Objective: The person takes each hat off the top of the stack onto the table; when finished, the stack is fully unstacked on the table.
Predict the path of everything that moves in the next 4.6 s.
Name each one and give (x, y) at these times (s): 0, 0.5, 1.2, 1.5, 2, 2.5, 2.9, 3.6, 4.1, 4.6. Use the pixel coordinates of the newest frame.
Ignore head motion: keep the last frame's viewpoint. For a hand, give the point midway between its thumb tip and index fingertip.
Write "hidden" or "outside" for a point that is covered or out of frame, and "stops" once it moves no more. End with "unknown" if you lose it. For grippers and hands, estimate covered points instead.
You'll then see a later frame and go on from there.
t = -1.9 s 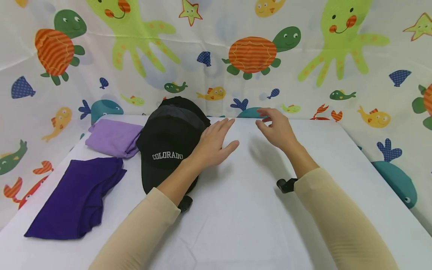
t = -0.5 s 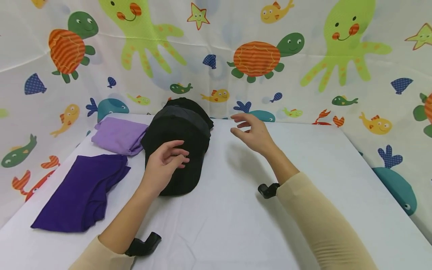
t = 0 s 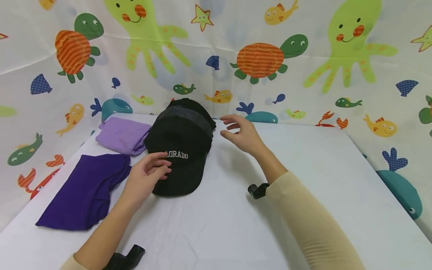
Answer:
black COLORADO baseball cap: (176, 152) (176, 152) (181, 154) (182, 153) (178, 152) (179, 147) (178, 143) (188, 142) (204, 141) (213, 143)
left hand: (163, 160) (142, 169) (151, 179) (152, 177) (151, 173) (150, 166) (146, 165) (155, 166) (166, 166) (176, 166)
right hand: (216, 125) (205, 131) (197, 136) (195, 136) (196, 136) (197, 132) (197, 129) (204, 124) (215, 123) (228, 122)

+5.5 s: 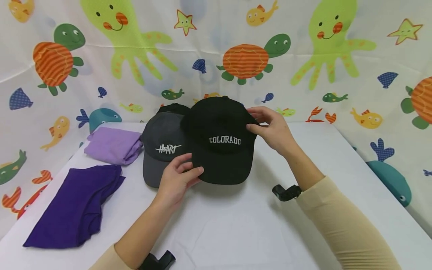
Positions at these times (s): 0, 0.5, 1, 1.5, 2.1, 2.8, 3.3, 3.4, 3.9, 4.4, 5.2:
black COLORADO baseball cap: (221, 139) (234, 136) (249, 133) (264, 134) (284, 135) (296, 136) (299, 136) (300, 136) (301, 138) (308, 136) (312, 132)
left hand: (194, 162) (206, 158) (223, 153) (241, 153) (262, 155) (276, 154) (280, 155) (281, 155) (282, 157) (274, 165) (243, 174)
right hand: (243, 118) (254, 118) (269, 116) (284, 117) (304, 117) (317, 116) (311, 116) (310, 118) (306, 125) (313, 122) (318, 120)

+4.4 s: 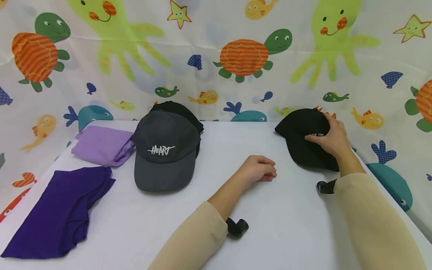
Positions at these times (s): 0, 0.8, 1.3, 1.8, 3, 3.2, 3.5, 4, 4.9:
black COLORADO baseball cap: (308, 137) (312, 133) (309, 134) (318, 136) stops
left hand: (273, 167) (240, 177) (217, 171) (202, 173) (185, 172) (184, 172) (184, 174) (170, 174) (139, 178)
right hand: (314, 123) (318, 121) (311, 116) (284, 118) (257, 116) (251, 117) (243, 117) (229, 119) (209, 127)

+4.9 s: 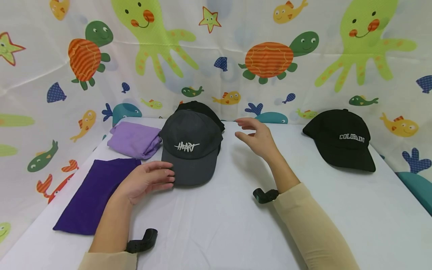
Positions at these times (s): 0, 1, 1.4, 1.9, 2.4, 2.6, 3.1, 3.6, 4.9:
gray HEART baseball cap: (189, 147) (189, 147) (188, 147) (188, 147) (188, 147) (188, 146) (188, 141) (193, 137) (218, 129)
left hand: (166, 170) (157, 175) (161, 176) (160, 177) (160, 177) (159, 176) (159, 171) (162, 165) (184, 156)
right hand: (232, 126) (214, 126) (213, 127) (213, 128) (214, 127) (214, 126) (215, 120) (219, 116) (248, 107)

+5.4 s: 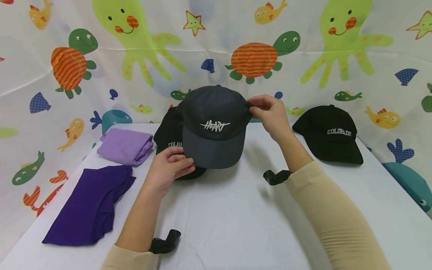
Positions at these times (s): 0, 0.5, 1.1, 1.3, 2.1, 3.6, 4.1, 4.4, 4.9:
gray HEART baseball cap: (215, 126) (224, 122) (232, 123) (235, 123) (245, 125) (269, 127) stops
left hand: (184, 156) (194, 152) (205, 153) (209, 152) (223, 154) (252, 156) (254, 154) (254, 152) (255, 151)
right hand: (246, 104) (256, 101) (266, 102) (269, 102) (279, 107) (302, 114) (301, 113) (299, 114) (297, 113)

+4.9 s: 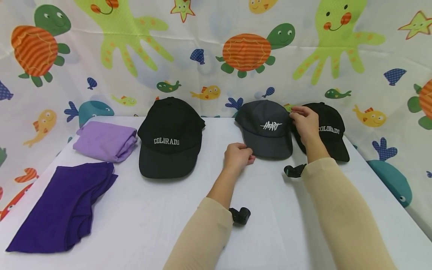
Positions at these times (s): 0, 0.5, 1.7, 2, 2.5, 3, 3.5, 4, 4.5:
left hand: (246, 148) (246, 148) (238, 147) (228, 149) (220, 151) (205, 155) (194, 159) (173, 159) (151, 162)
right hand: (289, 110) (293, 113) (286, 111) (281, 109) (267, 107) (253, 110) (242, 112) (229, 116) (219, 116)

